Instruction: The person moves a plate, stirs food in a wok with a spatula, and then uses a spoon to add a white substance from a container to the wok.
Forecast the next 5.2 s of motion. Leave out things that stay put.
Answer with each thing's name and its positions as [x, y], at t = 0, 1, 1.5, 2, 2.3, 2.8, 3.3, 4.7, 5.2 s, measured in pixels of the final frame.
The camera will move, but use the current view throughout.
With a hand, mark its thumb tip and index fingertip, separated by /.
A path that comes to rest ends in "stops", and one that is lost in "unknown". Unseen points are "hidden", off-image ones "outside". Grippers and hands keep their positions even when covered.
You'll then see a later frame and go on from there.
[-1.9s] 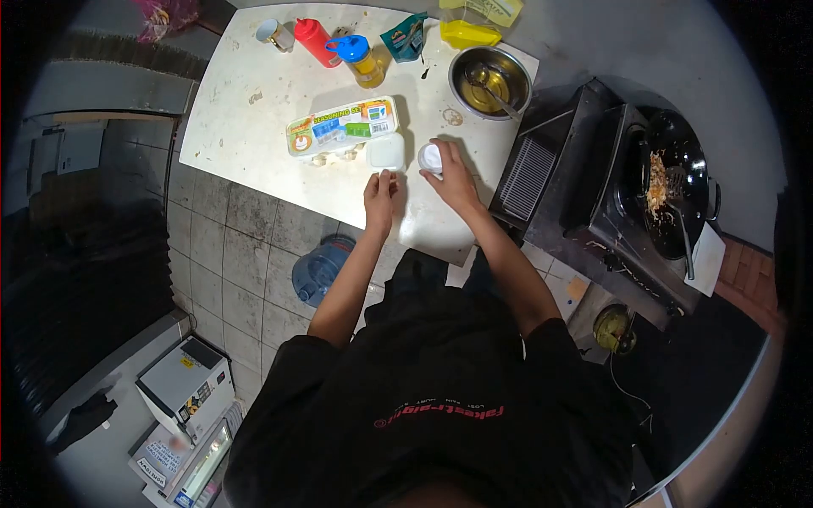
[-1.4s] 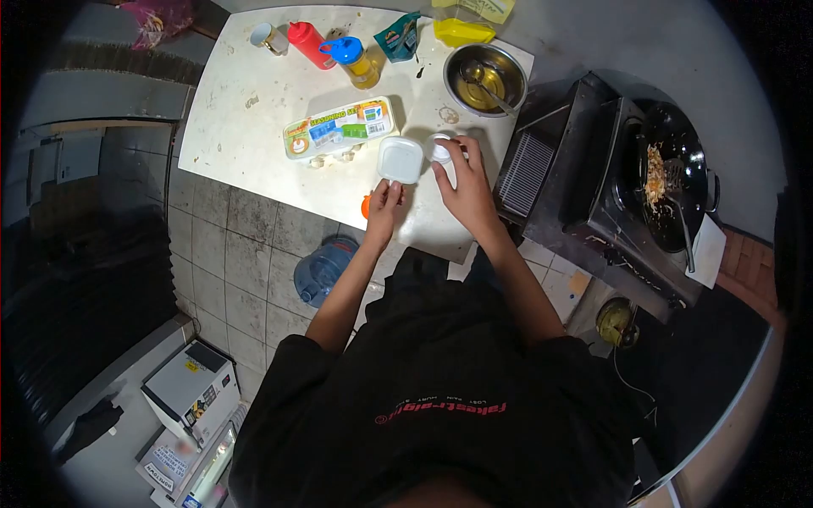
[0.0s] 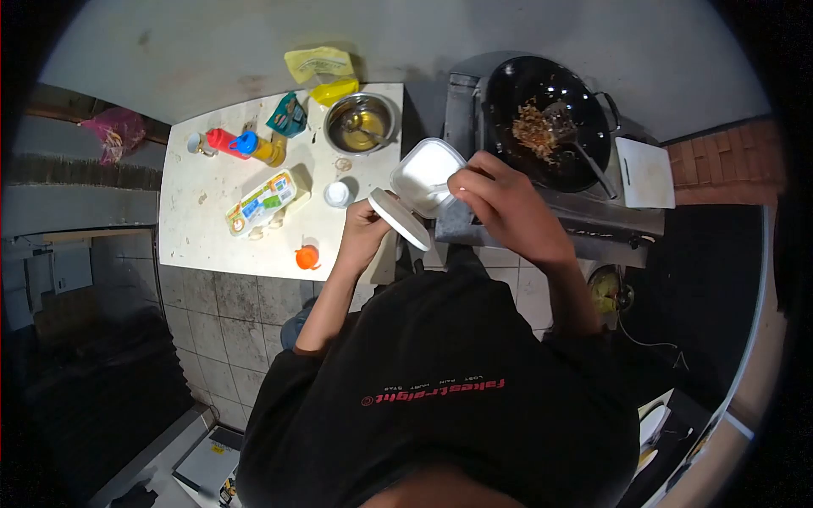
square seasoning container with white hinged lid: [423, 184] [543, 179] [554, 168] [551, 164] [549, 161] [552, 162] stops
small white plastic spoon: [438, 188] [593, 178] [593, 158] [586, 152] [590, 147] [587, 149] stops
left hand: [401, 212]/[403, 205] [531, 213]/[532, 201] [541, 203]/[545, 192] [538, 196]/[539, 186] [536, 193]/[537, 183] [541, 192]/[541, 188] stops
right hand: [470, 199]/[458, 188] [593, 187]/[594, 177] [596, 163]/[595, 156] [592, 152]/[586, 146] [600, 148]/[595, 141] [594, 152]/[591, 146] [592, 152]/[588, 145] [596, 142]/[587, 137] [590, 152]/[588, 144]

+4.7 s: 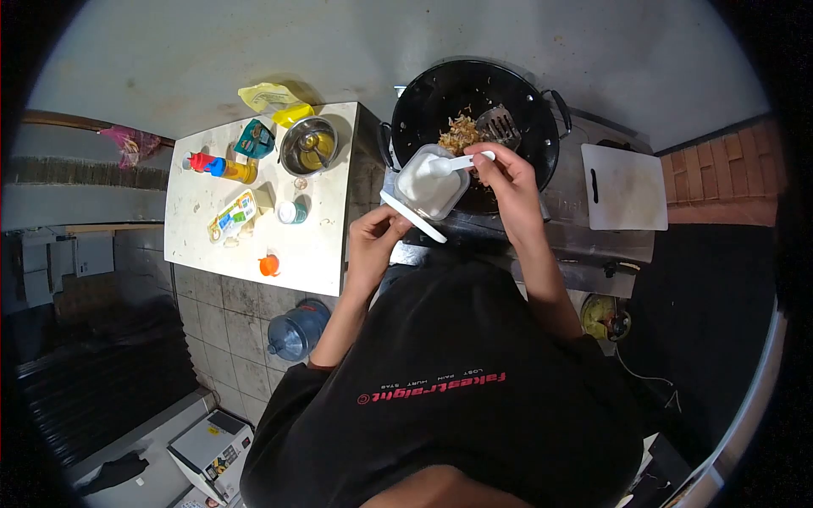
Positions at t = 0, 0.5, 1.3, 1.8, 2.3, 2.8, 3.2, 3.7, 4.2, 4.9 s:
square seasoning container with white hinged lid: [428, 187] [429, 186] [404, 198] [398, 197] [353, 207] [275, 225] [283, 213] [320, 199] [352, 192] [289, 206]
small white plastic spoon: [462, 161] [455, 169] [496, 120] [512, 123] [352, 188] [262, 216] [276, 202] [334, 174] [458, 116] [268, 184]
left hand: [410, 219]/[413, 216] [412, 219]/[414, 216] [390, 232]/[392, 229] [382, 231]/[385, 229] [337, 238]/[340, 234] [261, 255]/[264, 253] [265, 240]/[266, 237] [297, 229]/[300, 229] [325, 221]/[329, 218] [270, 235]/[274, 234]
right hand: [476, 157]/[466, 152] [464, 171]/[461, 161] [511, 116]/[502, 111] [528, 126]/[524, 117] [366, 188]/[357, 181] [267, 213]/[262, 209] [279, 204]/[275, 197] [349, 168]/[340, 164] [478, 114]/[469, 108] [284, 184]/[274, 180]

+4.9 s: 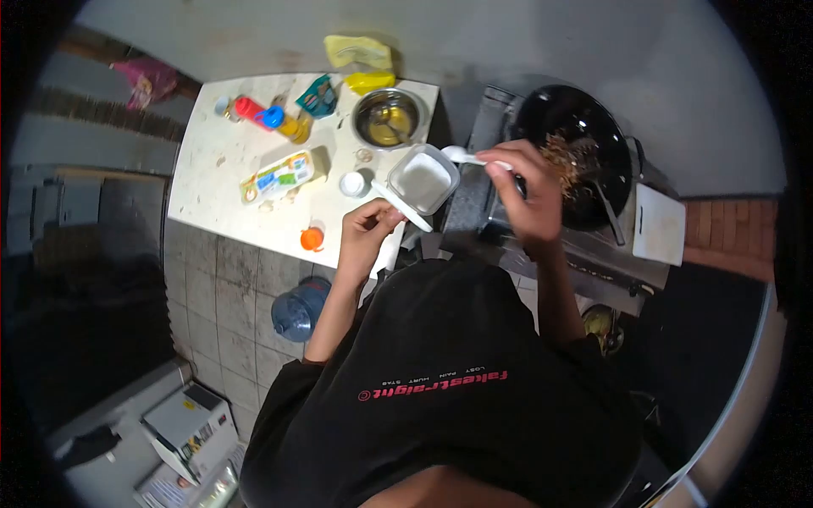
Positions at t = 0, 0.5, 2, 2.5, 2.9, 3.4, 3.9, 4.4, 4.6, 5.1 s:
square seasoning container with white hinged lid: [420, 182] [306, 215] [326, 204] stops
small white plastic spoon: [473, 159] [332, 183] [383, 184] [434, 198] [452, 200] [431, 178] [444, 165] [457, 161] stops
round jar with teal label: [353, 184] [353, 184] [353, 184] [353, 184] [362, 182] [395, 177] [416, 174] [423, 169] [425, 171] [427, 175]
left hand: [402, 210]/[405, 210] [301, 231]/[309, 237] [351, 225]/[348, 227] [381, 184]/[337, 197] [381, 180]/[351, 179] [416, 190]/[379, 159] [424, 194]/[399, 151] [433, 189]/[407, 148] [436, 191]/[412, 149] [438, 195]/[411, 154]
right hand: [496, 166]/[487, 157] [345, 179]/[339, 176] [399, 183]/[393, 178] [450, 195]/[445, 190] [468, 200]/[461, 192] [445, 181]/[437, 171] [448, 165]/[447, 153] [466, 162]/[463, 151] [461, 166]/[457, 158] [467, 163]/[464, 157]

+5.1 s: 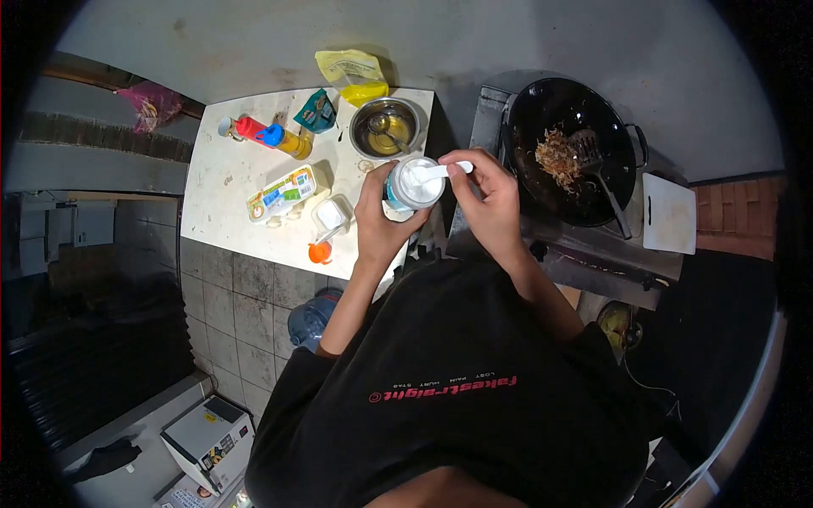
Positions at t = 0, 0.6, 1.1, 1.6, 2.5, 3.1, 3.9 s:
small white plastic spoon: [441, 171] [451, 166] [448, 165] [447, 164] [462, 282] [477, 328] [488, 305]
round jar with teal label: [414, 183] [416, 181] [416, 179] [418, 178] [465, 285] [481, 324] [494, 305]
black stove knob: hidden hidden hidden hidden [550, 256] [545, 251] [598, 312]
left hand: [428, 202]/[397, 164] [432, 201]/[397, 161] [433, 200]/[397, 159] [435, 200]/[399, 161] [471, 309]/[462, 261] [487, 344]/[480, 298] [493, 328]/[489, 282]
right hand: [450, 168]/[446, 162] [463, 163]/[457, 156] [462, 163]/[455, 155] [456, 166]/[452, 151] [538, 269]/[549, 262] [542, 266]/[546, 261] [544, 368]/[561, 355]

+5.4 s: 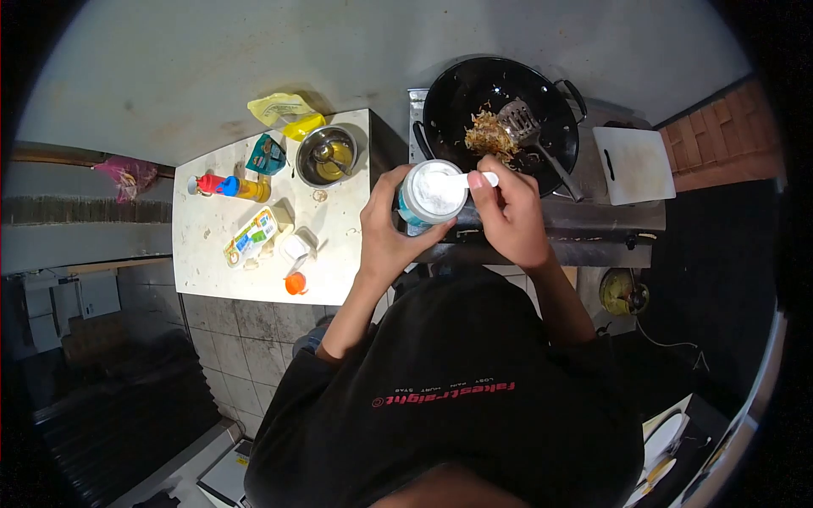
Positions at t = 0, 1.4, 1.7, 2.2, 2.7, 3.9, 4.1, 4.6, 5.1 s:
small white plastic spoon: [466, 182] [476, 159] [483, 154] [465, 172] [466, 165] [478, 152] [479, 153] [475, 155] [532, 104]
right hand: [470, 178]/[484, 190] [487, 145]/[498, 170] [497, 145]/[505, 167] [467, 166]/[480, 176] [473, 159]/[488, 172] [493, 138]/[500, 160] [494, 141]/[502, 163] [489, 144]/[497, 164] [539, 100]/[548, 114]

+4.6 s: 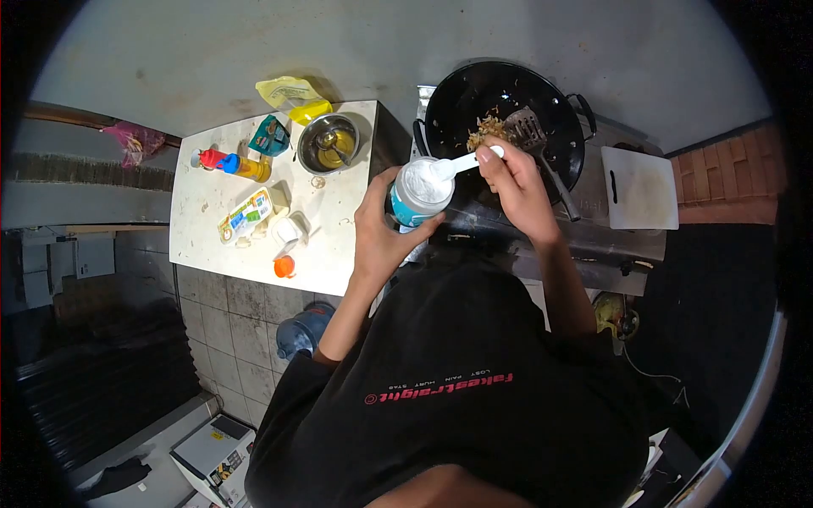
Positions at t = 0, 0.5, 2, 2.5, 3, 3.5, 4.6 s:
small white plastic spoon: [465, 161] [535, 114] [242, 224] [265, 234] [265, 234] hidden hidden
round jar with teal label: [422, 190] [413, 190] [275, 275] [253, 295] [299, 256] [322, 214] [321, 214]
left hand: [437, 214]/[405, 171] [432, 215]/[398, 177] [280, 288]/[255, 264] [255, 306]/[233, 282] [291, 279]/[268, 250] [268, 242]/[252, 234] [248, 234]/[230, 213]
right hand: [482, 151]/[490, 173] [544, 111]/[553, 127] [254, 216]/[263, 218] [281, 228]/[289, 211] [285, 273]/[289, 239] [311, 229]/[311, 202] [278, 242]/[284, 242]

